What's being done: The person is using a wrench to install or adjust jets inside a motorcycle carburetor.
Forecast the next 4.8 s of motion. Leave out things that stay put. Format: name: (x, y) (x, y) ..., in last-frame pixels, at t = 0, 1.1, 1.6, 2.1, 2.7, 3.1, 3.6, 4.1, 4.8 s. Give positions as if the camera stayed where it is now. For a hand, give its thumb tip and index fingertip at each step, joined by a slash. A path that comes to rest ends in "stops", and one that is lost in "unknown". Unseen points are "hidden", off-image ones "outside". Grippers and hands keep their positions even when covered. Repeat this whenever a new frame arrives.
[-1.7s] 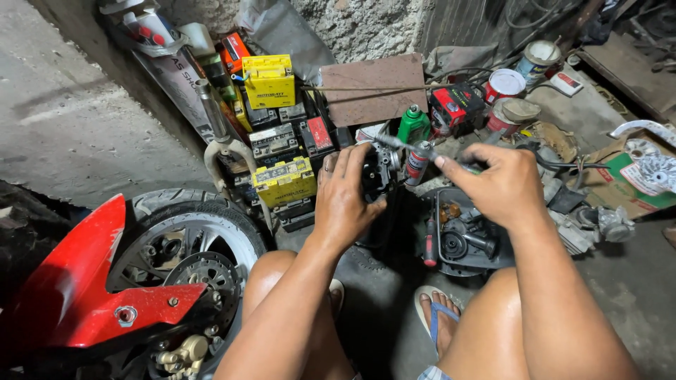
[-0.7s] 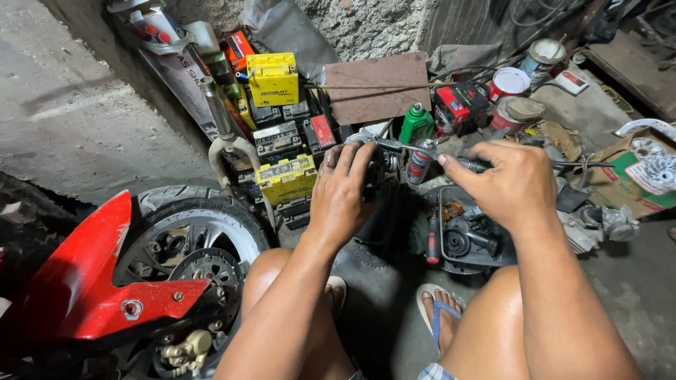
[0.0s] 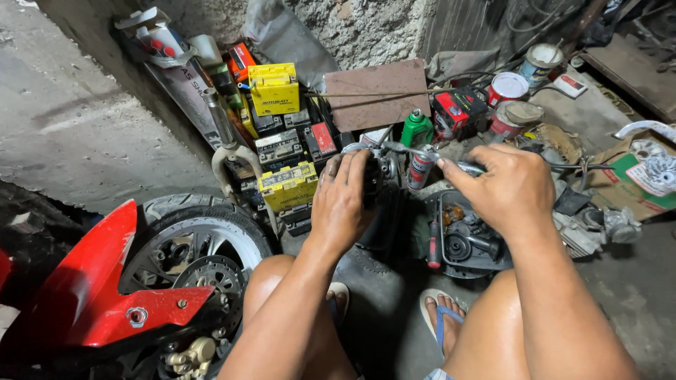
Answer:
green and black toothbrush: (432, 157) (429, 158) (433, 158) (424, 163) (426, 162) (435, 149) (404, 151) (405, 137) (407, 125)
left hand: (375, 203)/(364, 152) (378, 202)/(361, 152) (378, 201)/(356, 150) (378, 205)/(365, 153) (374, 210)/(374, 157) (377, 212)/(377, 157) (387, 209)/(367, 152) (386, 207)/(366, 149) (372, 156)/(378, 176)
right hand: (445, 163)/(469, 158) (444, 164)/(468, 164) (447, 164)/(471, 160) (439, 169)/(464, 165) (440, 167)/(467, 168) (449, 157)/(464, 160) (402, 182)/(413, 161) (402, 170)/(409, 162) (394, 165)/(401, 151)

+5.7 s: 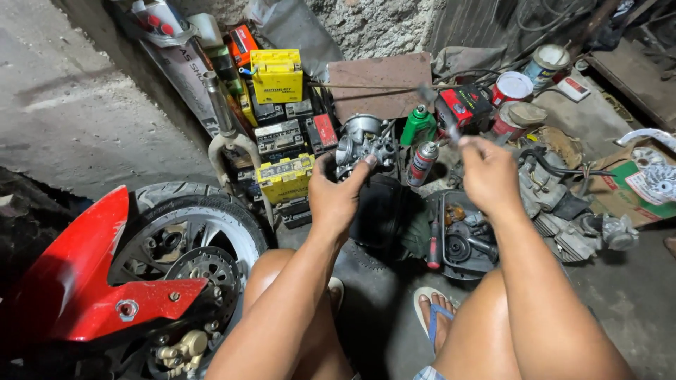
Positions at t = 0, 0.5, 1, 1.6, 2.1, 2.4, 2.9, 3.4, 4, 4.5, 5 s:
silver motorcycle carburetor: (363, 146) (369, 148) (373, 145) (371, 145) (376, 145) (376, 144) (377, 147) (383, 151) (380, 157) (376, 157) (389, 160)
green and black toothbrush: (451, 127) (418, 191) (420, 190) (454, 141) (428, 160) (431, 158) (436, 154) stops
left hand: (375, 157)/(342, 153) (380, 162)/(340, 154) (379, 162)/(342, 148) (373, 161)/(344, 150) (384, 162)/(343, 147) (384, 162)/(343, 147) (382, 164)/(348, 148) (389, 161)/(358, 151) (398, 179)/(363, 156) (392, 179)/(355, 155) (405, 191)/(376, 157)
right hand: (460, 142)/(455, 145) (425, 203)/(427, 197) (429, 196)/(433, 193) (472, 153)/(476, 163) (450, 166)/(457, 181) (450, 160)/(463, 178) (454, 164)/(470, 162) (453, 154)/(465, 160) (450, 159)/(462, 167) (454, 156)/(468, 166) (452, 159)/(466, 160)

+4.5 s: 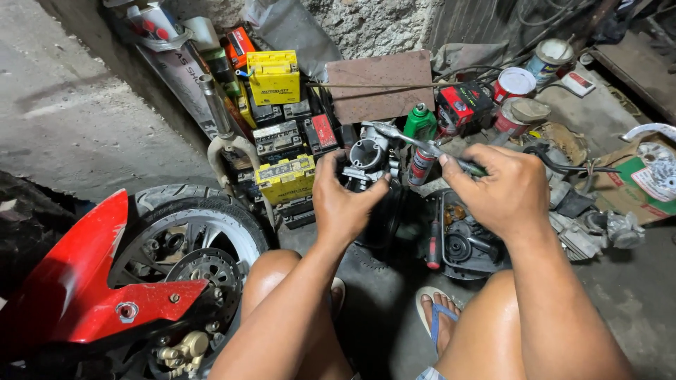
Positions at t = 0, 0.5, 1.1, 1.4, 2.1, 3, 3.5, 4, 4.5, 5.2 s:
silver motorcycle carburetor: (370, 158) (383, 160) (366, 148) (362, 142) (368, 147) (383, 137) (386, 141) (384, 140) (388, 142) (381, 137)
green and black toothbrush: (430, 149) (430, 152) (436, 154) (431, 153) (426, 152) (444, 146) (445, 149) (449, 146) (453, 149) (461, 145)
left hand: (386, 180)/(350, 156) (399, 192)/(370, 158) (364, 161)/(348, 153) (350, 151)/(342, 154) (358, 153)/(346, 156) (372, 144)/(353, 145) (374, 148)/(353, 145) (371, 146)/(357, 147) (375, 151)/(353, 145) (367, 145)/(353, 145)
right hand: (447, 156)/(462, 166) (445, 159)/(460, 160) (453, 163)/(462, 160) (455, 168)/(461, 175) (441, 158)/(446, 163) (458, 156)/(467, 155) (459, 158)/(469, 158) (463, 159)/(473, 158) (471, 164)/(472, 168) (475, 156)/(481, 157)

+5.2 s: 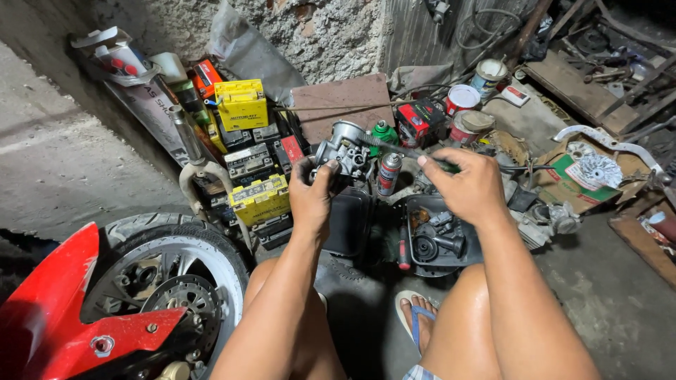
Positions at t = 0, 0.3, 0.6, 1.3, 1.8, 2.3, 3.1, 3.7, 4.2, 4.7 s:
silver motorcycle carburetor: (343, 152) (339, 152) (339, 151) (341, 152) (336, 150) stops
green and black toothbrush: (411, 153) (412, 153) (411, 153) (409, 155) (409, 162) (407, 167) (397, 165) (398, 165) (393, 166) (392, 157)
left hand: (331, 160)/(319, 160) (326, 157)/(318, 161) (327, 159)/(319, 162) (326, 160)/(316, 161) (323, 158)/(312, 160) (320, 158)/(305, 162) (327, 160)/(307, 165) (323, 154)/(312, 161) (327, 161)/(306, 164) (321, 157)/(304, 162)
right hand: (423, 162)/(429, 162) (427, 165)/(434, 164) (426, 165)/(434, 164) (426, 163)/(432, 164) (426, 168)/(435, 168) (422, 170)/(436, 167) (413, 173)/(427, 166) (413, 171)/(426, 168) (408, 174)/(423, 172) (407, 166)/(417, 169)

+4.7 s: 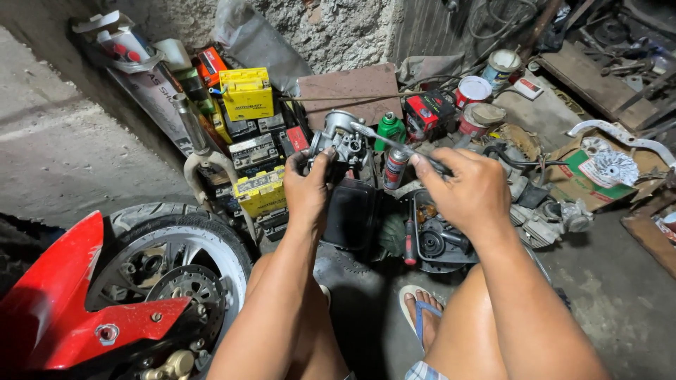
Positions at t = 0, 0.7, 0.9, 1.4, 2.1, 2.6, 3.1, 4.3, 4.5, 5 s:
green and black toothbrush: (402, 149) (402, 158) (400, 159) (408, 148) (413, 159) (404, 163) (426, 157) (413, 161) (410, 163) (416, 163)
left hand: (328, 149)/(311, 153) (322, 149)/(308, 153) (329, 149)/(311, 152) (326, 148)/(314, 151) (328, 152)/(303, 144) (337, 152)/(300, 146) (330, 152)/(298, 147) (335, 151)/(298, 143) (337, 153)/(299, 144) (333, 151)/(305, 147)
right hand: (417, 159)/(428, 162) (419, 166)/(434, 165) (416, 163)/(428, 166) (418, 160)/(431, 161) (432, 162)/(442, 179) (420, 167)/(435, 174) (446, 169)/(451, 182) (435, 172)/(441, 173) (427, 169)/(436, 172) (434, 178)/(436, 188)

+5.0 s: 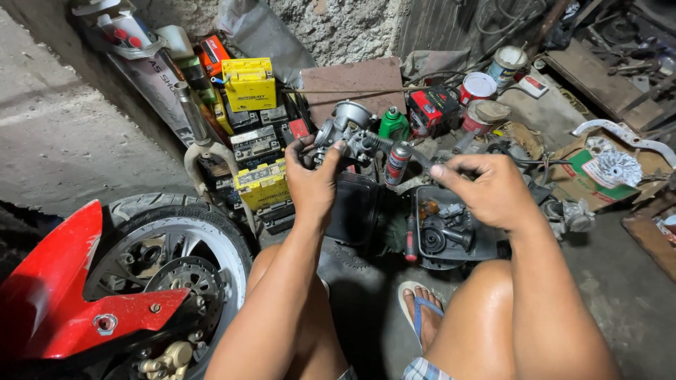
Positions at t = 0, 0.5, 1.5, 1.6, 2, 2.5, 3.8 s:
green and black toothbrush: (423, 158) (423, 159) (436, 156) (439, 153) (430, 163) (423, 165) (415, 145)
left hand: (337, 143)/(309, 139) (334, 144)/(310, 140) (335, 145)/(317, 138) (335, 145)/(319, 137) (325, 143)/(316, 138) (340, 144)/(315, 137) (344, 148)/(326, 140)
right hand: (440, 173)/(442, 184) (440, 166)/(448, 168) (453, 168)/(464, 168) (456, 165)/(466, 164) (447, 172)/(458, 166) (442, 176)/(452, 170) (429, 158)/(434, 154)

